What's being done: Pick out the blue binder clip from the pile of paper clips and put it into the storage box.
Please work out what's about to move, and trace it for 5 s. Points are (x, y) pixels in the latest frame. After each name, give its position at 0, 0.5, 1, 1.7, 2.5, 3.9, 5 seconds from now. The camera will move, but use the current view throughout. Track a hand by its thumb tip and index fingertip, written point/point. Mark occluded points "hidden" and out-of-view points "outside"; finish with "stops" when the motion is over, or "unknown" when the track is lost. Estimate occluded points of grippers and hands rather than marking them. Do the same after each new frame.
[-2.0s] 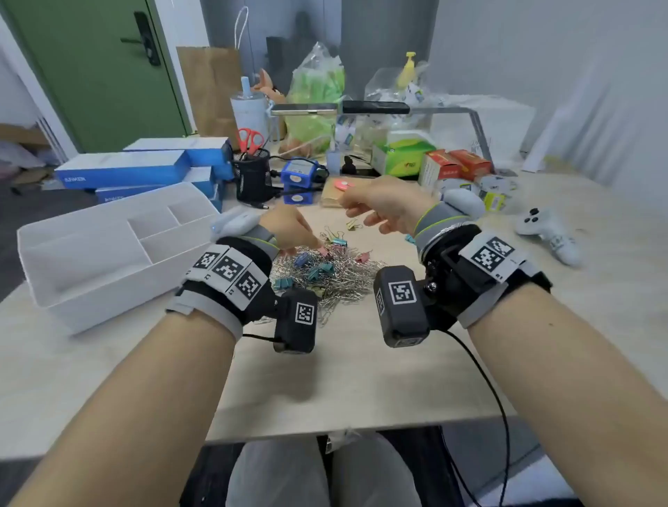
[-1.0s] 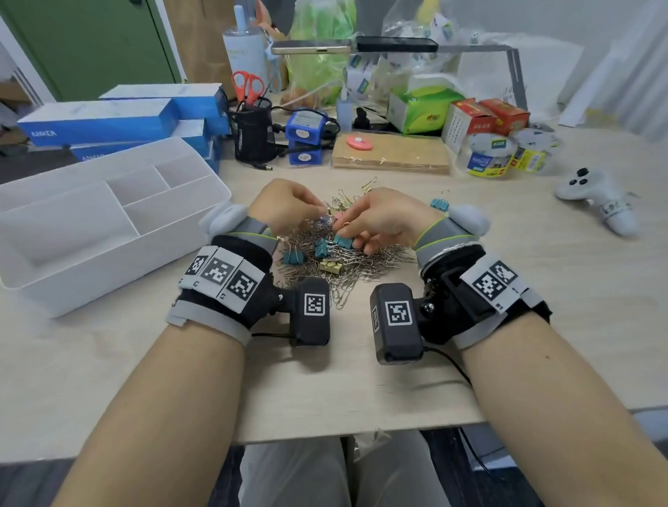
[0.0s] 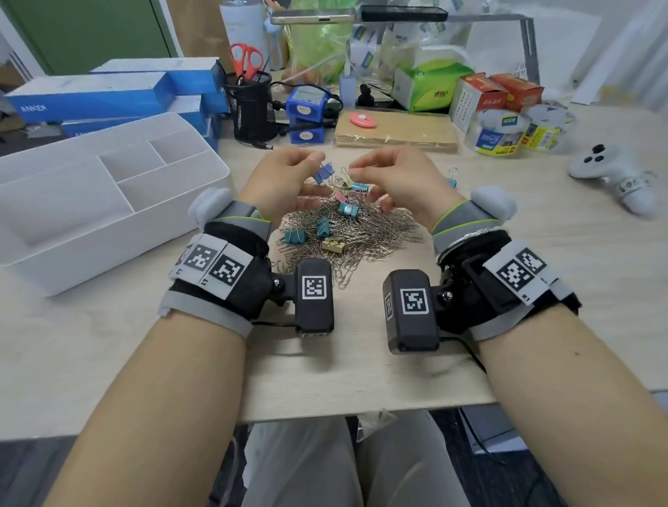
dark blue binder clip: (324, 172) (331, 171) (318, 166) (316, 163) (304, 181) (309, 218) (309, 218)
teal binder clip: (349, 210) (349, 210) (349, 210) (353, 169) hidden hidden hidden
teal binder clip: (324, 228) (324, 228) (324, 228) (324, 228) (327, 191) (342, 175) (342, 176)
teal binder clip: (451, 183) (451, 183) (451, 183) (451, 183) (451, 183) hidden (414, 195)
left hand: (320, 151)/(326, 155) (326, 151)/(330, 154) (315, 143)/(320, 156) (309, 138)/(328, 151) (301, 149)/(319, 157) (343, 149)/(347, 164) (347, 151)/(350, 163)
right hand: (349, 173)/(351, 171) (334, 184)/(335, 185) (353, 169)/(354, 170) (360, 147)/(358, 155) (334, 192)/(331, 188) (352, 163)/(349, 162) (419, 183)/(417, 182)

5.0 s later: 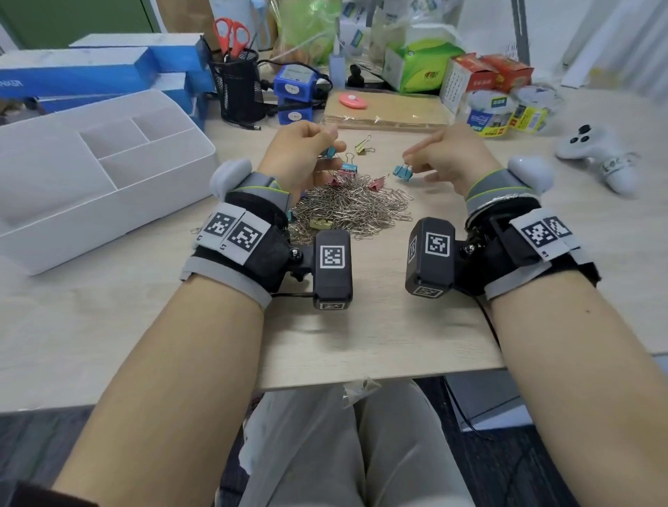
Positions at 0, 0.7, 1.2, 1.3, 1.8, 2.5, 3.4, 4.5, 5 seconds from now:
teal binder clip: (330, 153) (330, 157) (311, 148) (308, 146) (316, 159) (254, 163) (261, 176) (97, 154) (99, 190)
teal binder clip: (350, 167) (350, 167) (343, 167) (346, 164) (355, 145) (264, 147) hidden hidden hidden
teal binder clip: (284, 215) (284, 215) (284, 215) (284, 215) (284, 215) (284, 215) (301, 148) (93, 142) (95, 159)
left hand: (334, 127)/(336, 138) (343, 116)/(339, 134) (316, 114)/(323, 131) (312, 111)/(321, 131) (328, 132)/(332, 140) (264, 135)/(268, 129) (268, 146)/(274, 144) (70, 111)/(97, 120) (70, 150)/(87, 145)
right hand: (407, 161)/(405, 160) (344, 132)/(344, 120) (350, 169)/(343, 161) (356, 164)/(347, 157) (364, 139)/(363, 130) (288, 137)/(289, 138) (314, 144)/(310, 136) (163, 138)/(163, 128) (159, 173)/(162, 162)

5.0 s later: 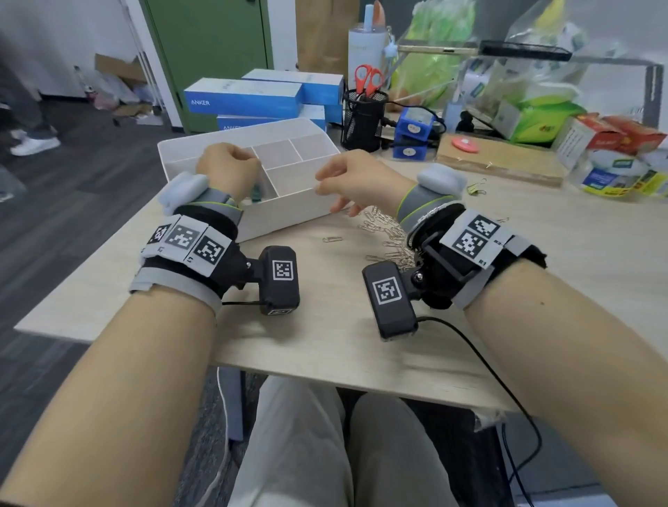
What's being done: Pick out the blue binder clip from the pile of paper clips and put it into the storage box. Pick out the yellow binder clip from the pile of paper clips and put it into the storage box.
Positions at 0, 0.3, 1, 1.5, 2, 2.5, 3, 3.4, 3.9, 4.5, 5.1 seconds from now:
teal binder clip: (264, 169) (262, 177) (257, 193) stops
yellow binder clip: hidden hidden hidden hidden (420, 181) (423, 179) (419, 185) (409, 180) (417, 190) (404, 178) (405, 191)
yellow binder clip: hidden hidden (459, 200) (459, 200) (459, 200) (459, 200) (452, 209) (465, 190) (441, 188) hidden hidden
yellow binder clip: hidden hidden hidden hidden hidden (459, 202) (459, 202) (459, 202) hidden hidden (451, 175)
left hand: (249, 160)/(257, 158) (266, 146)/(267, 138) (432, 182)/(431, 176) (424, 202)/(430, 200) (417, 168)/(415, 168) (412, 166)/(421, 176) (408, 178)/(418, 182) (393, 177)/(415, 171) (433, 142)/(439, 180) (404, 148)/(417, 172) (410, 163)/(424, 173)
right hand: (315, 188)/(314, 179) (342, 178)/(338, 173) (457, 190)/(455, 184) (452, 200)/(444, 186) (450, 196)/(442, 188) (458, 189)/(451, 183) (445, 205)/(436, 196) (457, 176)/(454, 174) (436, 176)/(439, 170) (410, 192)/(410, 189) (442, 173)/(438, 168)

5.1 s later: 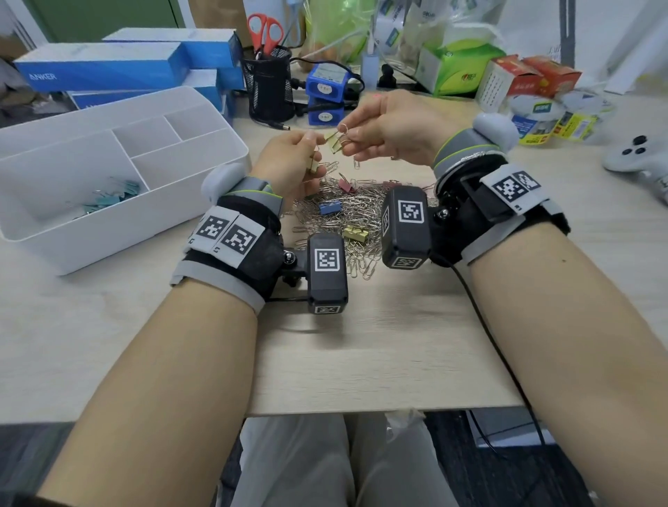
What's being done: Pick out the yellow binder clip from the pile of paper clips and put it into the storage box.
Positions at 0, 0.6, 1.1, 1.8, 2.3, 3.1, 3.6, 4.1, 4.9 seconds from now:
yellow binder clip: (312, 164) (321, 165) (318, 159) (316, 171) (321, 176) (308, 170) (318, 175) (308, 172) hidden
yellow binder clip: hidden (394, 153) (383, 160) (344, 145) hidden hidden hidden hidden hidden
yellow binder clip: (356, 234) (356, 234) (356, 234) (356, 234) (356, 234) (354, 206) (361, 161) (319, 152) hidden
left hand: (312, 130)/(328, 141) (332, 133)/(337, 150) (322, 127)/(324, 144) (319, 141)/(327, 136) (343, 129)/(348, 144) (330, 136)/(335, 141) (342, 135)/(347, 155) (328, 116)/(337, 134) (139, 56)/(140, 73)
right hand: (351, 138)/(344, 133) (378, 131)/(373, 124) (391, 158)/(387, 158) (356, 148)/(357, 133) (346, 143)/(342, 135) (356, 196)/(356, 197) (381, 161)/(371, 159) (337, 142)/(339, 137) (220, 176)/(220, 180)

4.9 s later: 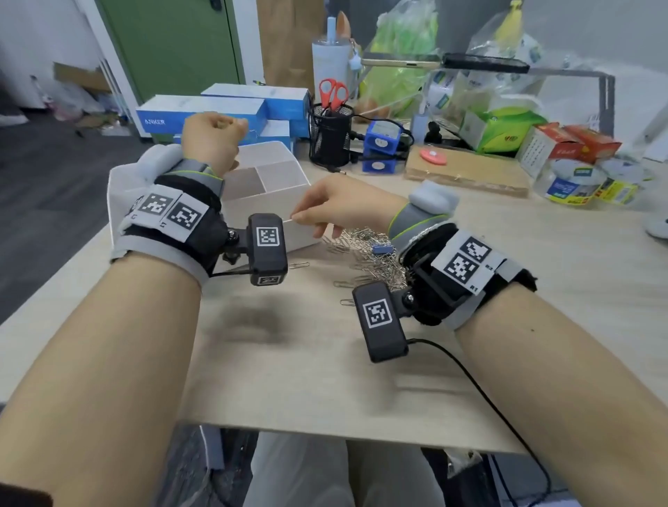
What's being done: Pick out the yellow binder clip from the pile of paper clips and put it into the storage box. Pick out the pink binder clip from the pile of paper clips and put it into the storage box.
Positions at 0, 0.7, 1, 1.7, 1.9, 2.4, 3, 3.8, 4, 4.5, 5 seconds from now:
dark blue binder clip: (382, 249) (382, 249) (382, 249) (382, 249) (381, 241) (379, 220) (385, 221) (401, 212) (405, 214) (404, 228) (403, 208)
left hand: (244, 117)/(244, 130) (258, 151)/(256, 140) (267, 126)/(273, 113) (415, 243)/(394, 241) (405, 253)/(391, 242) (371, 204)/(380, 217) (376, 205)/(390, 213) (406, 217)/(397, 214) (409, 215)/(399, 214) (408, 215)/(408, 215) (409, 214)/(410, 207)
right hand: (297, 217)/(294, 220) (302, 225)/(294, 218) (328, 212)/(320, 204) (414, 223)/(412, 218) (423, 215)/(420, 211) (425, 217)/(420, 216) (434, 235)/(435, 229) (407, 225)/(417, 215) (416, 227)/(415, 205) (415, 227)/(414, 222) (412, 227)/(408, 211)

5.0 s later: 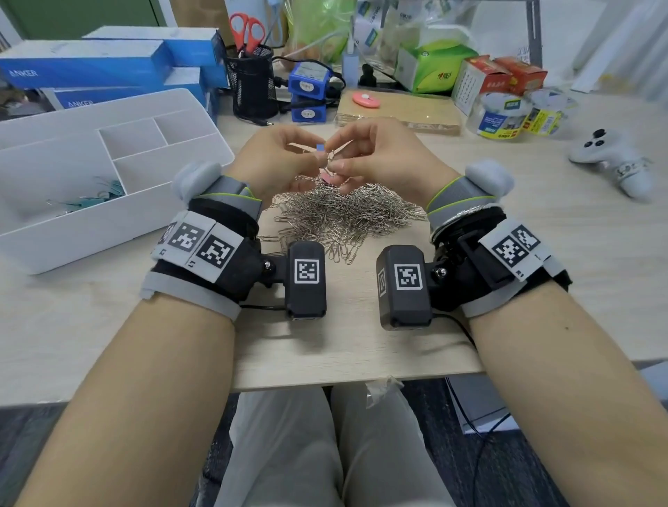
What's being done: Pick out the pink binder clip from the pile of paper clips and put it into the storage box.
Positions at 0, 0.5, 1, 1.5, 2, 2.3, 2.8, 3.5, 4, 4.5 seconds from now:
dark blue binder clip: (320, 148) (305, 141) (291, 157) hidden hidden hidden hidden hidden hidden hidden
pink binder clip: (327, 177) (327, 177) (327, 177) (346, 149) (346, 163) (334, 160) (334, 167) (334, 165) (335, 163) (329, 154)
pink binder clip: (391, 181) (391, 181) (391, 181) (391, 181) (391, 181) (391, 181) (392, 180) (389, 161) (386, 159) (383, 156)
pink binder clip: hidden hidden hidden hidden (369, 176) (369, 176) (369, 176) (369, 176) (363, 178) (368, 151)
left hand: (328, 155)/(328, 146) (304, 148)/(312, 139) (289, 146)/(307, 151) (323, 139)/(317, 151) (341, 151)/(345, 158) (328, 148)/(336, 157) (328, 157)/(330, 154) (332, 158)/(330, 155) (332, 155)/(332, 154) (323, 146)/(328, 148)
right hand: (331, 167)/(326, 151) (337, 167)/(329, 159) (331, 169)/(317, 159) (358, 145)/(344, 136) (345, 151)/(348, 139) (382, 155)/(377, 147) (386, 173)/(381, 171) (408, 156)/(376, 148) (360, 177)/(364, 167) (381, 143)/(381, 151)

